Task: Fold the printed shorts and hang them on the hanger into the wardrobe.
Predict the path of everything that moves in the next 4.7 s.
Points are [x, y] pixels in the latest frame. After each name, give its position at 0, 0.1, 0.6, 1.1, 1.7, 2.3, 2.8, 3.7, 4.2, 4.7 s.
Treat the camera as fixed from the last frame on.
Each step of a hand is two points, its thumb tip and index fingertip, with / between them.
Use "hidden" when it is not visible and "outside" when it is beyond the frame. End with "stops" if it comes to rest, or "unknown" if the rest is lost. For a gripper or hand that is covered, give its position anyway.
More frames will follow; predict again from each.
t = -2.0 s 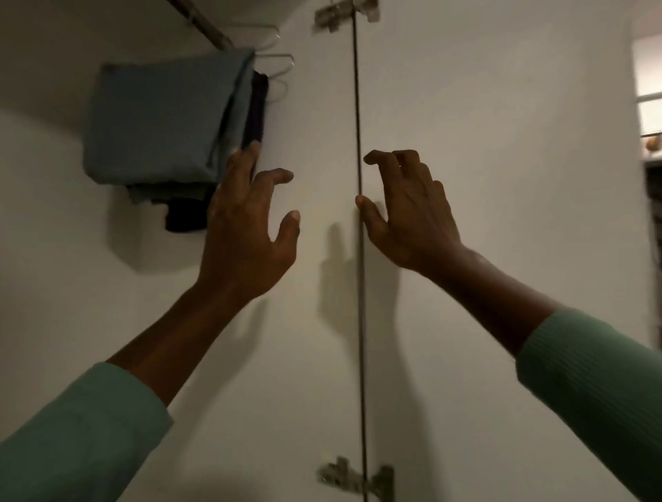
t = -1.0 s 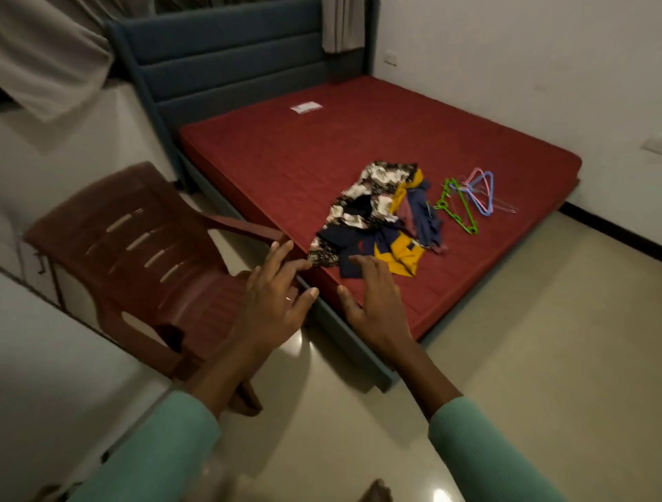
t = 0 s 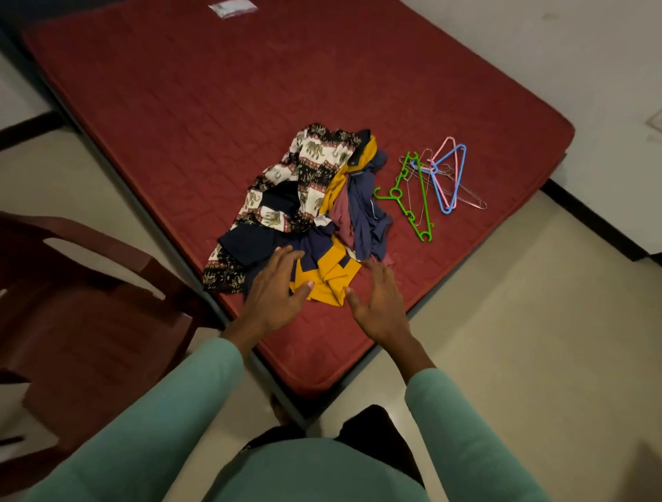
elephant-print pants: [305, 176] [305, 176] [305, 176] [309, 170] [312, 156] [301, 177] [303, 128] outside [503, 12] [403, 157]
left hand: [313, 277]/[303, 247] [319, 256]/[309, 229] [332, 188]/[316, 177] [324, 203]/[326, 197] [320, 167]/[329, 152] [347, 124]/[302, 56] outside unknown
right hand: [347, 285]/[362, 260] [351, 265]/[362, 244] [346, 169]/[348, 166] [344, 139]/[347, 141] [339, 170]/[332, 167] [340, 135]/[355, 142] [411, 58]/outside unknown

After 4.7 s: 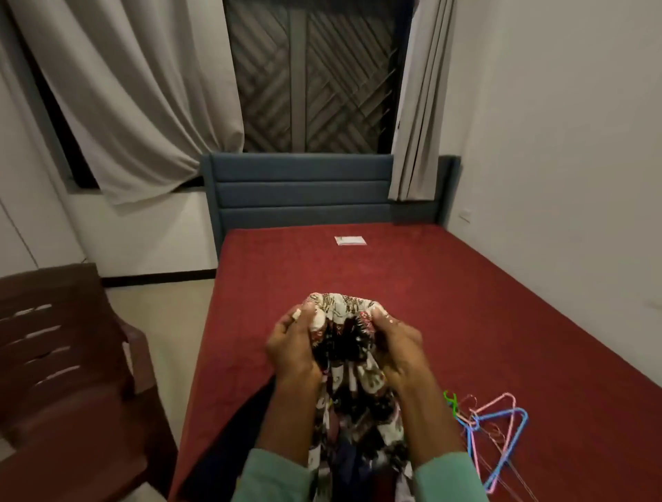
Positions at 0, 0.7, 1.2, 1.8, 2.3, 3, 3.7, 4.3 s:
elephant-print pants: [352, 388] [364, 466] [363, 481] [373, 485] [364, 481] [336, 498] [315, 388] [337, 380]
left hand: [320, 312]/[308, 310] [357, 350]/[355, 341] [350, 391]/[358, 368] [365, 389]/[358, 356] [339, 371]/[336, 364] [343, 376]/[337, 360] [277, 374]/[310, 386] [288, 346]/[283, 349]
right hand: [367, 315]/[367, 321] [365, 353]/[363, 347] [390, 364]/[377, 357] [411, 354]/[401, 343] [397, 361]/[393, 340] [349, 368]/[339, 351] [412, 267]/[415, 250] [445, 271]/[448, 248]

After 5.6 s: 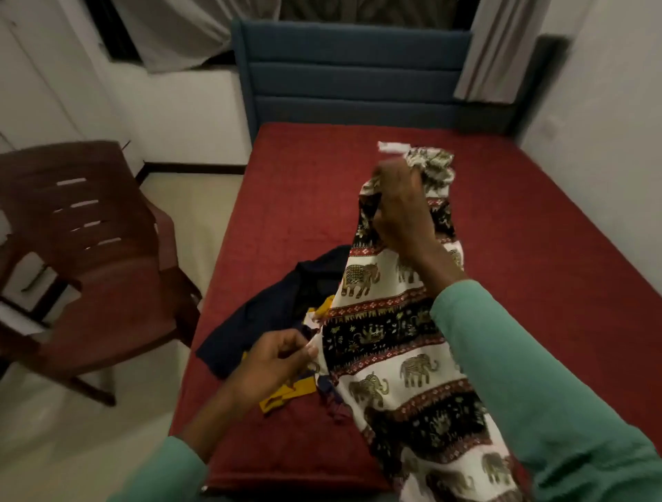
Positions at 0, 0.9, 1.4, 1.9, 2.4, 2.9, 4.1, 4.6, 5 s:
elephant-print pants: [403, 336] [279, 335] [288, 341] [292, 344] [288, 347] [270, 327] [387, 408] [397, 352] [418, 344]
left hand: [316, 348]/[307, 364] [224, 344]/[222, 347] [251, 365]/[250, 371] [265, 363]/[267, 370] [255, 366]/[257, 370] [190, 311]/[196, 310] [301, 392]/[308, 373] [344, 344]/[332, 334] [461, 397]/[457, 386]
right hand: [399, 202]/[381, 175] [293, 283]/[294, 283] [332, 333]/[334, 339] [329, 327]/[334, 337] [319, 323]/[324, 342] [314, 268]/[310, 273] [470, 327]/[460, 328] [445, 261]/[437, 264] [477, 290]/[470, 292]

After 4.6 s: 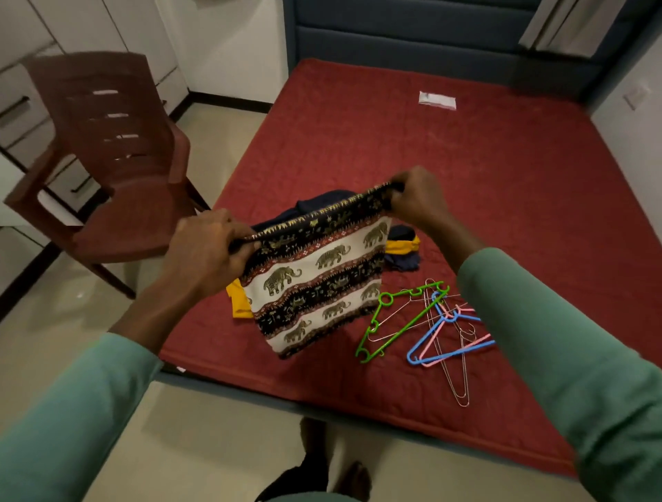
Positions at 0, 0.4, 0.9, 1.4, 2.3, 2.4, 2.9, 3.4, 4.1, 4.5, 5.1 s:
elephant-print pants: [319, 269] [360, 277] [400, 351] [420, 353] [416, 354] [415, 353] [420, 353] [419, 355] [431, 372] [441, 373] [427, 355]
blue plastic hanger: [450, 336] [450, 336] [450, 336] [450, 336] [450, 336] [450, 336] [450, 336] [450, 336] [491, 328] [515, 320] [489, 358]
left hand: [257, 244]/[255, 237] [372, 323]/[373, 314] [468, 406]/[465, 402] [370, 313]/[355, 308] [375, 310]/[359, 303] [370, 321]/[358, 304] [375, 319]/[362, 299] [412, 333]/[403, 315] [483, 320]/[484, 318] [542, 327]/[545, 333] [470, 375]/[483, 382]
right hand: [395, 197]/[389, 200] [442, 242]/[435, 244] [480, 337]/[478, 326] [476, 354]/[484, 351] [423, 410]/[423, 390] [431, 414]/[429, 395] [465, 384]/[468, 384] [489, 361]/[491, 369] [483, 370]/[486, 376] [500, 368]/[493, 369] [504, 375]/[499, 375]

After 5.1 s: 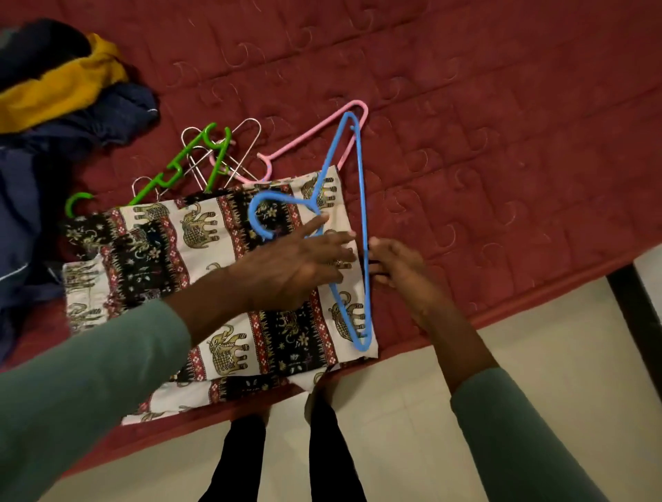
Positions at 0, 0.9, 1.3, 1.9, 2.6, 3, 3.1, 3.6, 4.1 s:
elephant-print pants: [222, 290] [210, 296] [213, 296] [232, 288] [60, 313] hidden hidden hidden hidden
blue plastic hanger: [339, 223] [328, 254] [278, 284] [210, 278] hidden hidden hidden hidden hidden
left hand: [306, 284]/[335, 278] [260, 254]/[269, 266] [204, 285]/[215, 288] [129, 282]/[139, 291] unknown
right hand: [366, 245]/[362, 244] [338, 263]/[348, 275] [353, 266]/[350, 263] [363, 246]/[374, 232] [280, 306]/[290, 235] unknown

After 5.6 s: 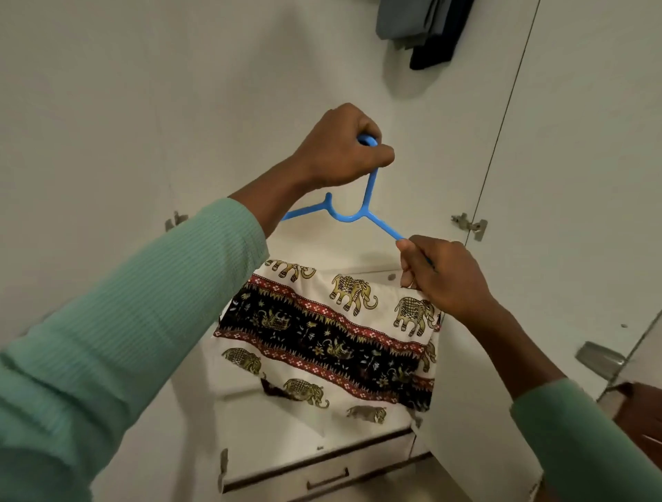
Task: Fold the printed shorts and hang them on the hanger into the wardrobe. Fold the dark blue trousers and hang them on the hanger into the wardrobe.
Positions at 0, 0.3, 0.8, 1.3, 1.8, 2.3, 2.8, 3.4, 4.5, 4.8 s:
elephant-print pants: [331, 342] [381, 222] [394, 123] [387, 81] [391, 65] [417, 3] [424, 24] [396, 22] hidden hidden
blue plastic hanger: [346, 228] [400, 133] [417, 29] outside outside outside outside outside hidden hidden
left hand: [384, 151]/[366, 164] [351, 102]/[340, 94] [343, 82]/[343, 96] [352, 37]/[354, 50] outside/[346, 5] outside [418, 10]/outside [420, 13]/outside outside outside
right hand: [403, 232]/[406, 259] [442, 144]/[441, 174] [449, 29]/[447, 55] outside/[426, 10] outside outside outside outside outside unknown

